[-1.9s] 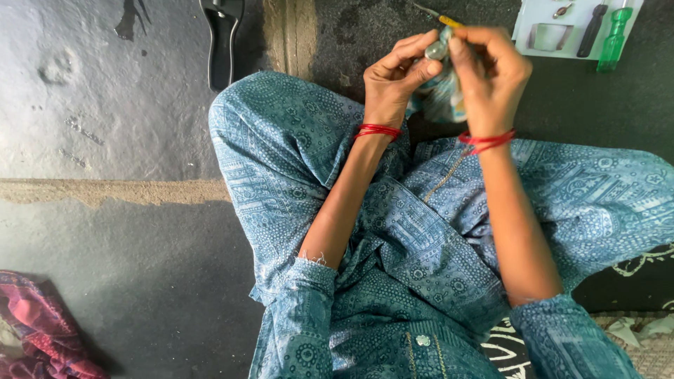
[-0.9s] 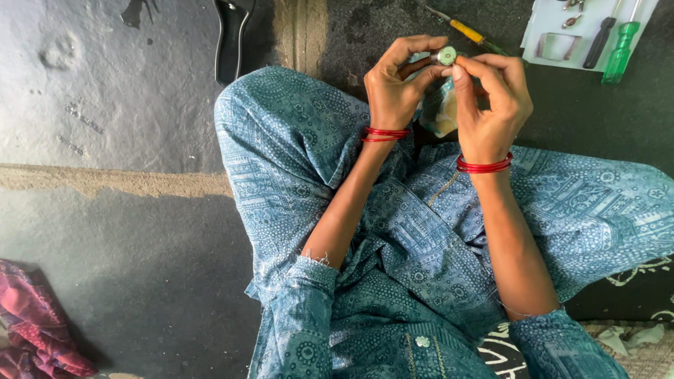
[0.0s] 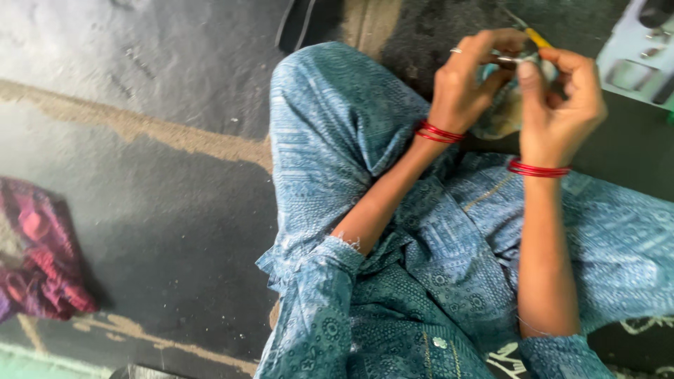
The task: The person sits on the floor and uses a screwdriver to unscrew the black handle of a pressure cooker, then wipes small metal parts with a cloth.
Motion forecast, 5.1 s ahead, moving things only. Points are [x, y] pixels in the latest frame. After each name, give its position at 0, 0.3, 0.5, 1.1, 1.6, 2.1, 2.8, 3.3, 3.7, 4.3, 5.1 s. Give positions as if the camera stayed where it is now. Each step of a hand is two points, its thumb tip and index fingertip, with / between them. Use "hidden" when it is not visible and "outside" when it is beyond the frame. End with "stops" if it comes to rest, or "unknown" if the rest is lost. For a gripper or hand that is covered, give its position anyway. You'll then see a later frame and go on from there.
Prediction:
small cylindrical metal part: [510, 59] [507, 70] [513, 71] hidden hidden [522, 69] [507, 59] [514, 29] [508, 27] [502, 28] [494, 29]
blue and white checked cloth: [501, 103] [494, 120] [502, 121] [507, 110] [513, 102] [504, 113] [502, 104] [516, 74] [496, 79] [507, 65] [514, 61]
left hand: [507, 73]/[513, 39] [493, 78]/[514, 48] [501, 81]/[517, 50] [501, 83]/[512, 42] [504, 83]/[521, 30] [496, 87]/[525, 46] [494, 68]/[513, 33] [502, 49]/[505, 24] [491, 47]/[499, 28] [505, 49]/[511, 27] [471, 31]/[492, 17]
right hand: [526, 64]/[545, 62] [520, 70]/[532, 74] [528, 87]/[539, 71] [524, 75]/[534, 64] [533, 68]/[534, 59] [528, 80]/[527, 76] [520, 63]/[530, 63] [551, 43]/[563, 34] [497, 45]/[503, 34] [505, 37]/[528, 31] [516, 43]/[541, 29]

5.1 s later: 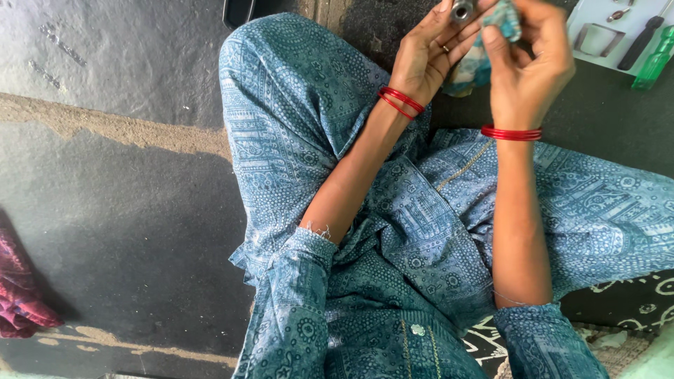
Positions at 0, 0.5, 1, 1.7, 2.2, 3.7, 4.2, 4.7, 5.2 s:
small cylindrical metal part: [462, 11] [462, 7] [474, 9] [492, 11] hidden [486, 16] [485, 32] [462, 26] [460, 29]
blue and white checked cloth: [484, 47] [488, 53] [479, 51] [485, 52] [488, 48] [492, 50] [492, 60] [482, 65] [463, 54]
left hand: [440, 12]/outside [440, 8]/outside [457, 20]/[459, 2] [465, 20]/[467, 4] [475, 22]/[482, 9] [468, 22]/[487, 9] [462, 22]/[486, 17] [446, 12]/[481, 15] [445, 22]/[468, 31]
right hand: [487, 28]/[511, 12] [504, 22]/[525, 32] [512, 17]/[506, 19] [505, 21]/[513, 22] outside/[522, 14] [496, 10]/[519, 28] [503, 13]/[516, 28] [493, 40]/[501, 38] [445, 43]/[458, 37]

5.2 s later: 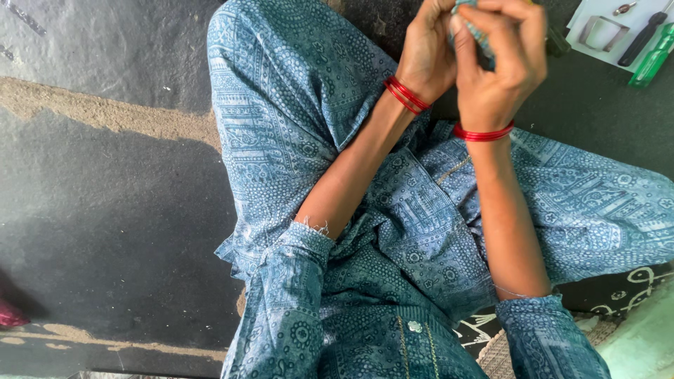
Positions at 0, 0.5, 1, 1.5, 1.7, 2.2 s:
blue and white checked cloth: [474, 36] [482, 45] [499, 52] [484, 44] stops
left hand: outside/[473, 7] outside outside/[474, 7] [453, 2]/[480, 2] outside [451, 4]/[486, 2]
right hand: [454, 22]/[470, 15] [469, 26]/[483, 26] [505, 23]/[520, 17] [480, 12]/[492, 9] [474, 22]/[488, 14] [469, 20]/[492, 14]

